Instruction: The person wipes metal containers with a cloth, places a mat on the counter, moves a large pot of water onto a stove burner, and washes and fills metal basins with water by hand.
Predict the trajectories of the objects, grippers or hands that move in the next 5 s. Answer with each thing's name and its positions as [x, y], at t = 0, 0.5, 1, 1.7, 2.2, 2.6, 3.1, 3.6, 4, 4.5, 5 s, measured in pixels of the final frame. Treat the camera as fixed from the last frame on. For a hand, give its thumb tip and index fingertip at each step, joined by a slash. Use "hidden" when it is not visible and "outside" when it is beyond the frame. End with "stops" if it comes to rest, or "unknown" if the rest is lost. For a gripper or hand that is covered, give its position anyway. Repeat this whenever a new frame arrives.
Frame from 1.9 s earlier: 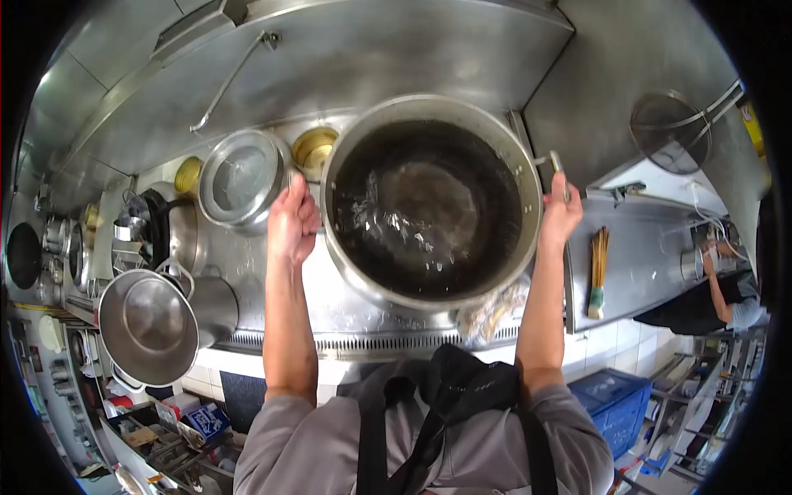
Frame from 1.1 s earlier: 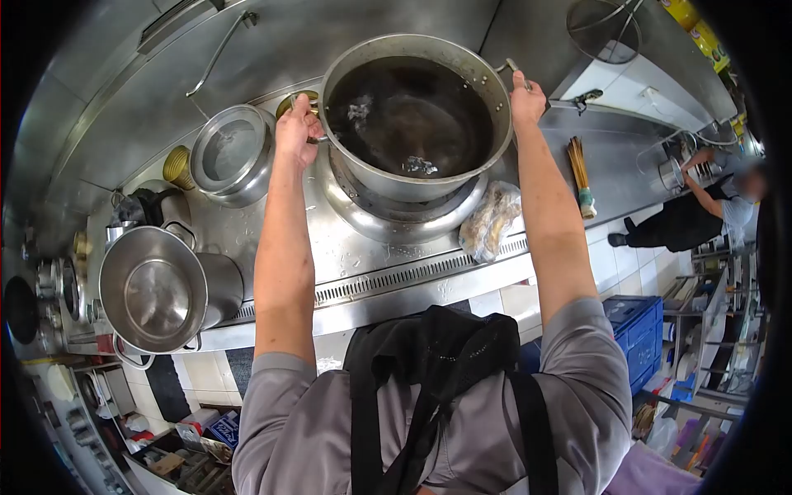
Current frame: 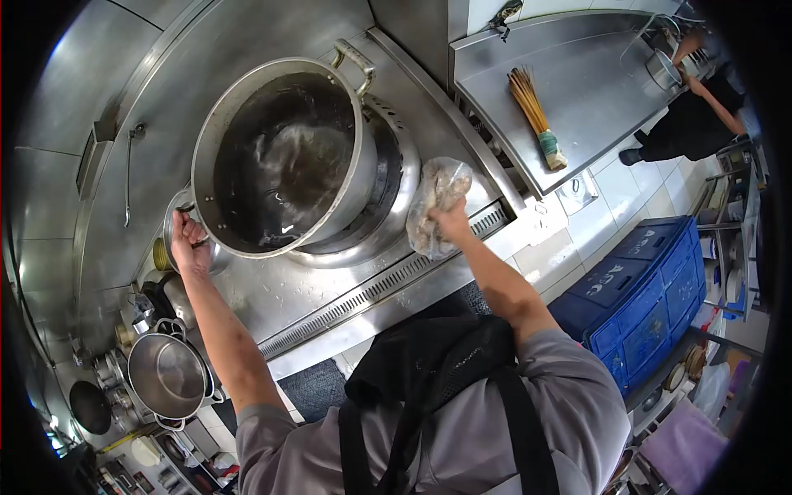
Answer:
clear plastic bag of food: [439, 205] [457, 172] stops
tall stainless steel stockpot: [167, 375] [167, 375] [167, 375] [167, 375] [167, 375] [167, 375] [183, 381] [183, 390] stops
left hand: [174, 212]/[184, 216] [173, 213]/[185, 217] [236, 329]/[241, 324] [300, 402]/[303, 401] [288, 439]/[291, 438] [218, 411]/[224, 406] [208, 404]/[210, 394] [204, 403]/[207, 393] [232, 417]/[237, 416] [269, 407]/[272, 414] [249, 353]/[247, 350]
right hand: [440, 204]/[463, 192] [500, 170]/[506, 158] [491, 240]/[481, 239] [493, 258]/[489, 262] [415, 344]/[413, 338] [240, 372]/[245, 357] [194, 377]/[200, 370] [200, 400]/[208, 392] [413, 348]/[410, 347] [480, 260]/[480, 254] [472, 272]/[468, 275]

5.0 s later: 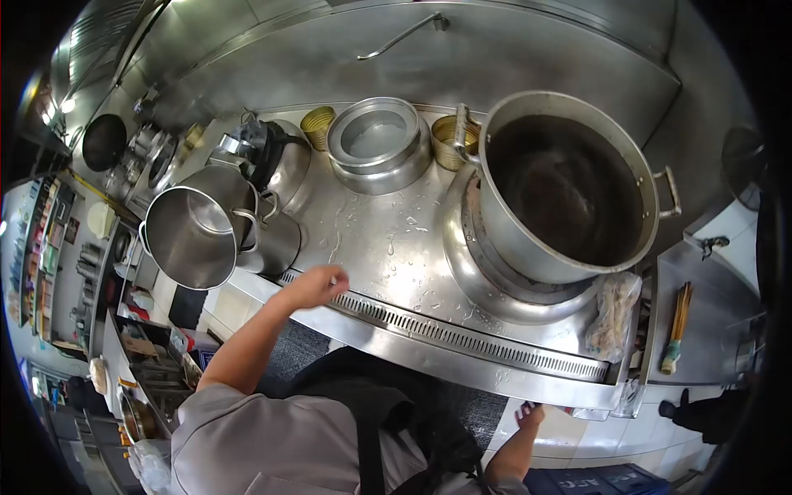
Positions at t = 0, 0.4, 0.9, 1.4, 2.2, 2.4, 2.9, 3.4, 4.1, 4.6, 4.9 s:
wide-rimmed steel basin: [372, 134] [372, 134] [372, 134] [372, 134] [372, 134] [372, 134] [371, 135] [371, 135] [348, 103] stops
left hand: [345, 288]/[341, 282] [371, 85]/[377, 92] [341, 54]/[345, 56] [343, 130]/[347, 123] [328, 133]/[323, 125] [328, 132]/[323, 131] [329, 140]/[323, 141] [328, 142]/[322, 142] [306, 119]/[299, 121] [309, 127]/[304, 130] [308, 126]/[300, 128]
right hand: [539, 399]/[530, 399] [450, 374]/[447, 383] [371, 137]/[369, 136] [353, 151]/[355, 147] [338, 155]/[333, 145] [338, 139]/[332, 129] [412, 118]/[417, 113] [414, 124]/[419, 123] [387, 75]/[388, 70] [381, 77]/[383, 71] [374, 74]/[377, 70]

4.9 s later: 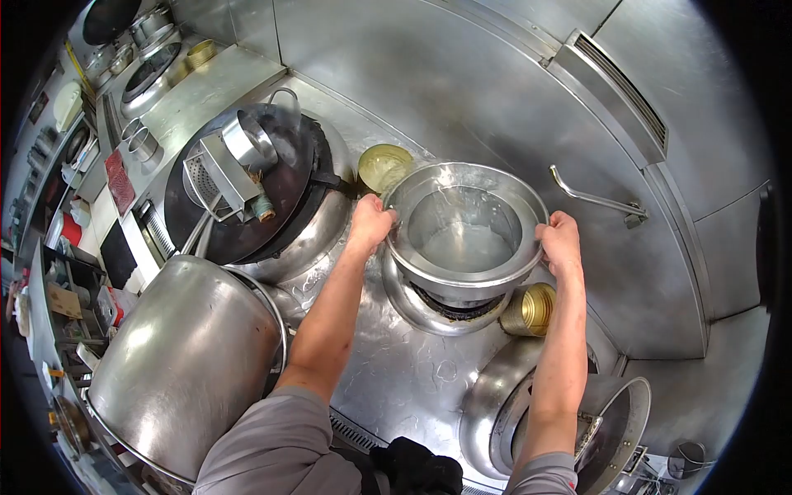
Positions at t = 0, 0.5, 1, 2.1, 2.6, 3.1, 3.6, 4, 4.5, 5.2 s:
wide-rimmed steel basin: [464, 231] [463, 228] [465, 232] [492, 261] [497, 263] [502, 269] [504, 272] [506, 273] [492, 277] [411, 392]
left hand: [394, 216]/[381, 213] [391, 212]/[380, 206] [396, 213]/[385, 206] [502, 233]/[498, 224] [532, 244]/[529, 228] [556, 260]/[553, 244] [573, 269]/[571, 249] [577, 273]/[577, 248] [494, 258]/[493, 248] [338, 384]/[336, 373]
right hand: [542, 233]/[551, 234] [537, 223]/[547, 223] [540, 237]/[552, 239] [530, 308]/[532, 311] [528, 316]/[533, 315] [526, 319]/[531, 317] [521, 319]/[525, 318] [520, 319]/[524, 319] [537, 345]/[544, 343] [498, 472]/[505, 472]

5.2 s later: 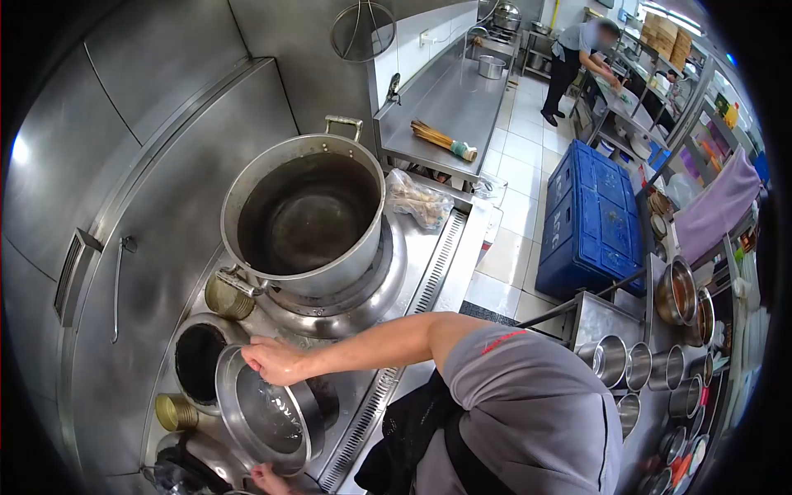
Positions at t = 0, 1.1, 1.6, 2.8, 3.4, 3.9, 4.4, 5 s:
wide-rimmed steel basin: [272, 408] [262, 358] [239, 347] [208, 359] stops
swiveling metal faucet spout: [118, 291] [118, 291] [118, 291] [118, 291] [143, 273] [148, 261] stops
gold tin can: [230, 295] [230, 295] [230, 295] [230, 295] [230, 295] [230, 295] [230, 295] [218, 282]
left hand: [266, 462]/[262, 462] [287, 385]/[286, 390] [262, 393]/[263, 400] [137, 370]/[127, 371] [145, 267]/[133, 264] [131, 267]/[122, 258] [241, 312]/[239, 309] [228, 290]/[228, 286]
right hand: [268, 368]/[260, 366] [245, 458]/[237, 459] [206, 437]/[196, 438] [218, 342]/[217, 339] [382, 341]/[383, 338] [416, 347]/[418, 344] [432, 345]/[434, 343] [430, 319]/[433, 317]

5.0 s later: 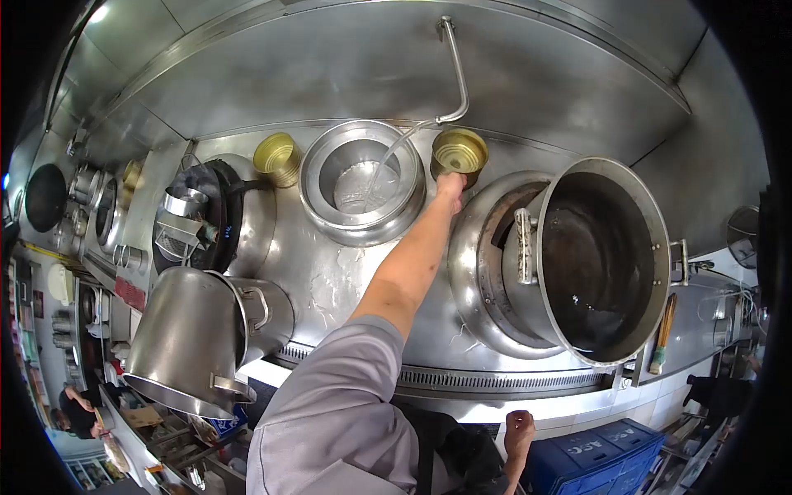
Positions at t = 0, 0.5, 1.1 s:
left hand: [463, 178]/[466, 175] [445, 205]/[444, 202] [277, 168]/[276, 166]
right hand: [512, 415]/[514, 416] [507, 400]/[510, 402] [492, 410]/[496, 416]

